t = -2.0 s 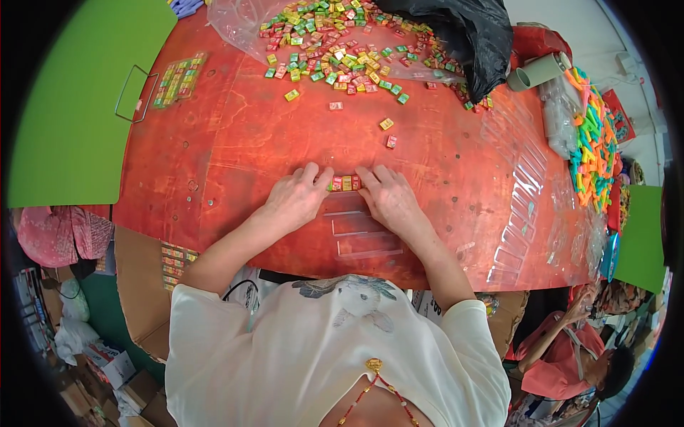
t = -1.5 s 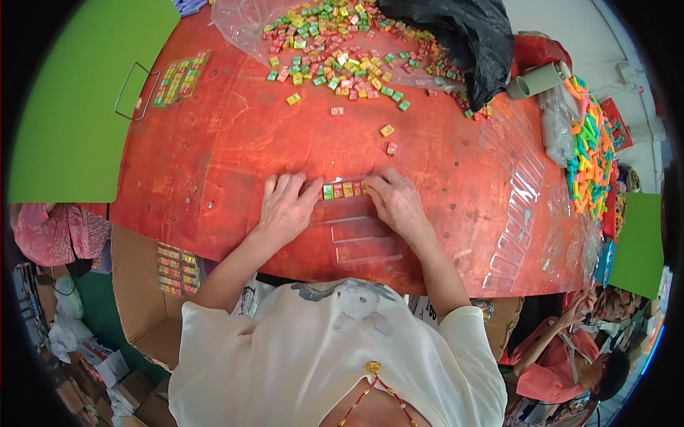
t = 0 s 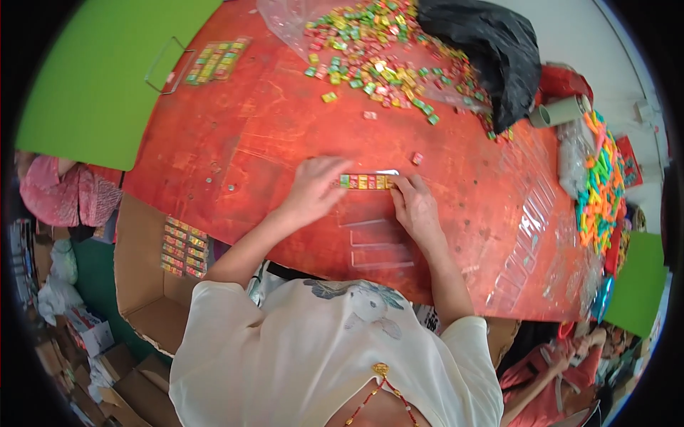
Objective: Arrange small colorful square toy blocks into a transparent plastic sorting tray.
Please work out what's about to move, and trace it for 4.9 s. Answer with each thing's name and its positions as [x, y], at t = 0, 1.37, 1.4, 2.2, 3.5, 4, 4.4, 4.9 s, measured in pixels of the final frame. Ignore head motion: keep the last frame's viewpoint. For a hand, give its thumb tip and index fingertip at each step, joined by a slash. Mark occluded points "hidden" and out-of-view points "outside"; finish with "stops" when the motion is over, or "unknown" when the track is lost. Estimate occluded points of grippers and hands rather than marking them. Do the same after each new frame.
clear plastic tray: [369, 180] [260, 69] stops
clear plastic tray: [377, 234] [377, 240] [377, 242] [382, 185] stops
clear plastic tray: [383, 255] [374, 259] [372, 259] [375, 210] stops
row of colorful square blocks: [368, 181] [260, 69] stops
yellow square block: [329, 97] [329, 97] [329, 97] [334, 105] [363, 122] hidden hidden hidden
left hand: [342, 191]/[348, 163] [361, 254]/[370, 208] [365, 269]/[373, 222] [325, 113]/[325, 103] [373, 138]/[370, 127] [380, 142]/[388, 123] [377, 144]/[384, 126] [386, 140]/[386, 125]
right hand: [397, 190]/[394, 179] [384, 246]/[391, 213] [380, 248]/[387, 216] [414, 150]/[419, 143] [412, 140]/[418, 133] [420, 184]/[423, 166] [401, 149]/[404, 134] [407, 129]/[410, 122]

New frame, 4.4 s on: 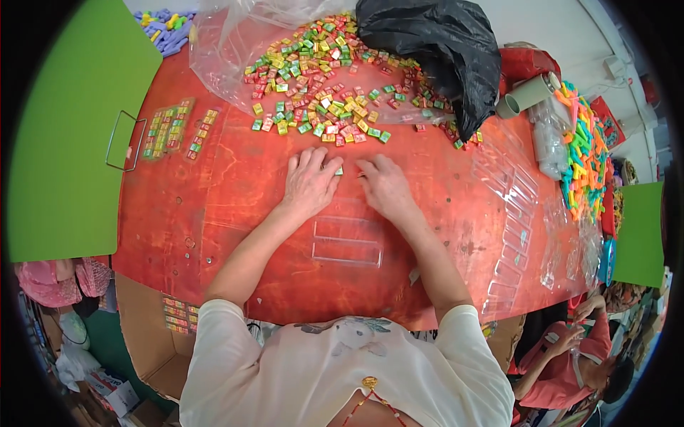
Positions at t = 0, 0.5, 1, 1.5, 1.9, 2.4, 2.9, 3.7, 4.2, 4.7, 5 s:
left hand: [335, 180]/[338, 159] [343, 174]/[340, 158] [344, 176]/[340, 160] [341, 177]/[339, 156] [334, 175]/[331, 147] [323, 183]/[315, 159] [323, 179]/[314, 165] [323, 181]/[315, 165] [322, 180]/[316, 163] [321, 181]/[316, 163] [324, 180]/[322, 156]
right hand: [361, 179]/[360, 162] [363, 156]/[364, 147] [385, 146]/[390, 135] [361, 167]/[355, 146] [360, 172]/[356, 152] [357, 166]/[355, 151] [345, 133]/[346, 121] [379, 170]/[376, 149] [366, 177]/[364, 158] [369, 169]/[371, 138] [359, 171]/[355, 148]

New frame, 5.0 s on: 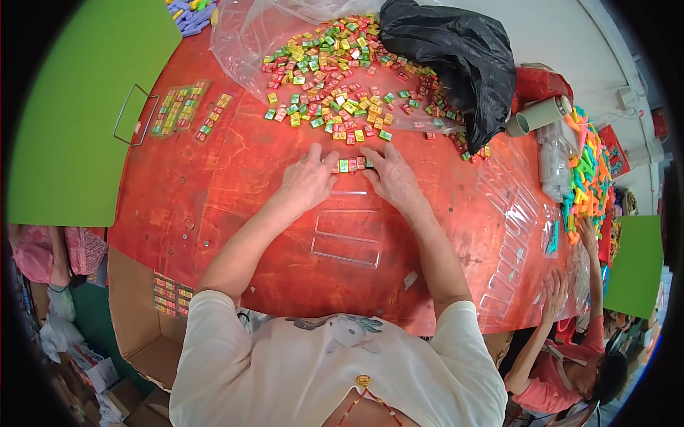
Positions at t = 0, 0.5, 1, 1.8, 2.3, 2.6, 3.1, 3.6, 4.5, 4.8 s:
clear plastic tray: [346, 201] [346, 201] [347, 202] [352, 200] [354, 201] [347, 202] [364, 200] [365, 203] [256, 150] [208, 118]
row of colorful square blocks: [352, 164] [351, 191] [348, 203] [343, 199] [343, 200] [348, 202] [365, 199] [365, 202] [265, 140] [208, 118]
yellow square block: [326, 171] [323, 178] [320, 185] [317, 184] [331, 197] [337, 198] hidden hidden hidden hidden
left hand: [331, 177]/[332, 153] [333, 197]/[333, 188] [313, 192]/[318, 173] [310, 191]/[316, 172] [325, 205]/[334, 187] [333, 219]/[337, 181] [353, 223]/[358, 183] unknown
right hand: [366, 172]/[365, 149] [366, 195]/[363, 181] [373, 207]/[370, 190] [347, 213]/[338, 197] [351, 214]/[343, 195] [366, 204]/[360, 189] [377, 208]/[369, 191] [376, 207]/[370, 188] [403, 194]/[402, 180] [403, 201]/[401, 188]

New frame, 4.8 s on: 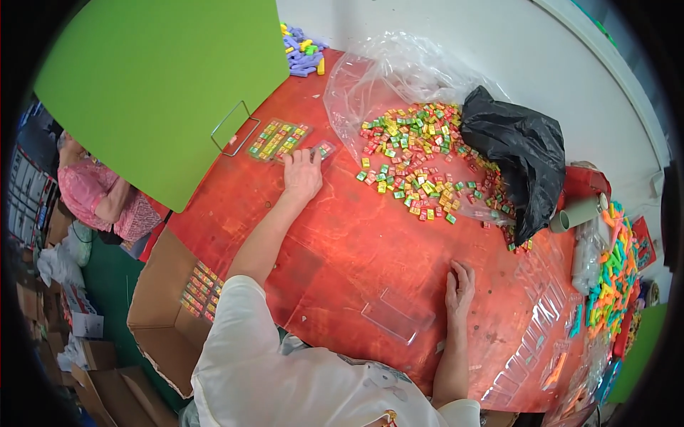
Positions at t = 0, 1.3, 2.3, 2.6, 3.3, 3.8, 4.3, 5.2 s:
clear plastic tray: [307, 158] [293, 140] stops
clear plastic tray: [406, 307] [406, 307] [406, 307] [413, 297] [398, 296] stops
row of colorful square blocks: [307, 158] [293, 140] stops
row of colorful square blocks: hidden hidden hidden hidden [383, 270] [379, 270] [368, 261] [374, 261]
left hand: [315, 166]/[315, 151] [432, 216]/[435, 189] [369, 248]/[381, 229] [367, 251]/[372, 237] [372, 275]/[378, 261] [368, 274]/[374, 260] [357, 269]/[362, 255] [367, 272]/[370, 251]
right hand: [452, 275]/[453, 263] [440, 216]/[452, 198] [416, 270]/[421, 251] [388, 285]/[392, 275] [389, 276]/[397, 271] [398, 269]/[399, 258] [378, 269]/[380, 257] [400, 263]/[406, 249]

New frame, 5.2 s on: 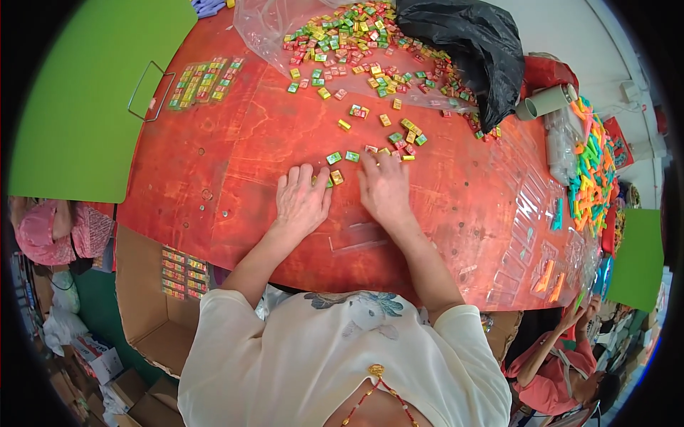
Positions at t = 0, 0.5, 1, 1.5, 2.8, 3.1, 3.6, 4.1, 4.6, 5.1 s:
row of colorful square blocks: [332, 178] [336, 178] [341, 178] [346, 179] [340, 178] [342, 177] [349, 175] [351, 174] [351, 175] [366, 192]
left hand: [328, 192]/[325, 169] [334, 192]/[332, 170] [339, 192]/[336, 172] [342, 188]/[338, 174] [324, 199]/[319, 167] [321, 195]/[321, 172] [335, 192]/[334, 168] [332, 189]/[335, 167] [333, 187]/[333, 170] [348, 199]/[350, 185]
right hand: [361, 174]/[363, 157] [357, 185]/[353, 168] [360, 177]/[359, 159] [355, 178]/[363, 176] [368, 168]/[362, 152] [368, 178]/[366, 163] [363, 180]/[363, 162] [376, 193]/[378, 180] [366, 180]/[362, 160] [383, 196]/[379, 180]

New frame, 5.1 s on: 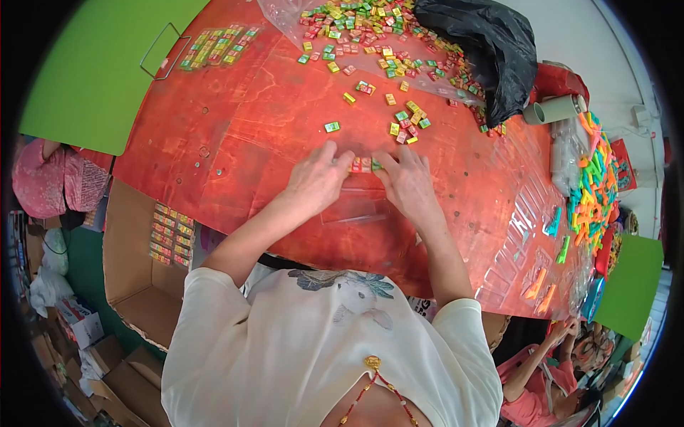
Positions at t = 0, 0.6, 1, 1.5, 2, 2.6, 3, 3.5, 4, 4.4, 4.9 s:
clear plastic tray: [363, 181] [378, 183] [376, 178] [319, 161] [240, 47] stops
row of colorful square blocks: [362, 164] [375, 182] [375, 177] [335, 156] [248, 43] [239, 44] stops
green square block: [332, 127] [332, 127] [332, 127] [332, 127] [332, 127] [332, 127] [360, 148] [356, 148] [351, 152] stops
red square block: hidden [387, 164] [387, 164] [387, 164] [387, 164] [387, 164] [365, 157] [367, 152] [361, 154] stops
red square block: hidden [398, 159] [398, 159] [398, 159] [398, 159] [398, 159] [374, 142] [373, 142] [376, 142] [376, 157] [376, 157]
yellow square block: [348, 98] [348, 98] [348, 98] [348, 98] [348, 98] [348, 98] [348, 98] [348, 98] [352, 98] [339, 103] [336, 147]
left hand: [343, 172]/[347, 158] [349, 191]/[349, 155] [353, 202]/[352, 159] [324, 171]/[332, 146] [250, 57]/[246, 42] [315, 135]/[325, 113] [356, 160]/[363, 137] [346, 154]/[355, 139] [350, 111]/[343, 94] [340, 115]/[342, 107] [323, 156]/[332, 142]
right hand: [379, 173]/[377, 156] [403, 193]/[405, 174] [404, 193]/[402, 177] [373, 184]/[369, 169] [380, 183]/[377, 171] [401, 183]/[408, 166] [370, 162]/[375, 149] [367, 161]/[375, 154] [378, 144]/[381, 138] [391, 139]/[393, 131] [391, 162]/[390, 150]

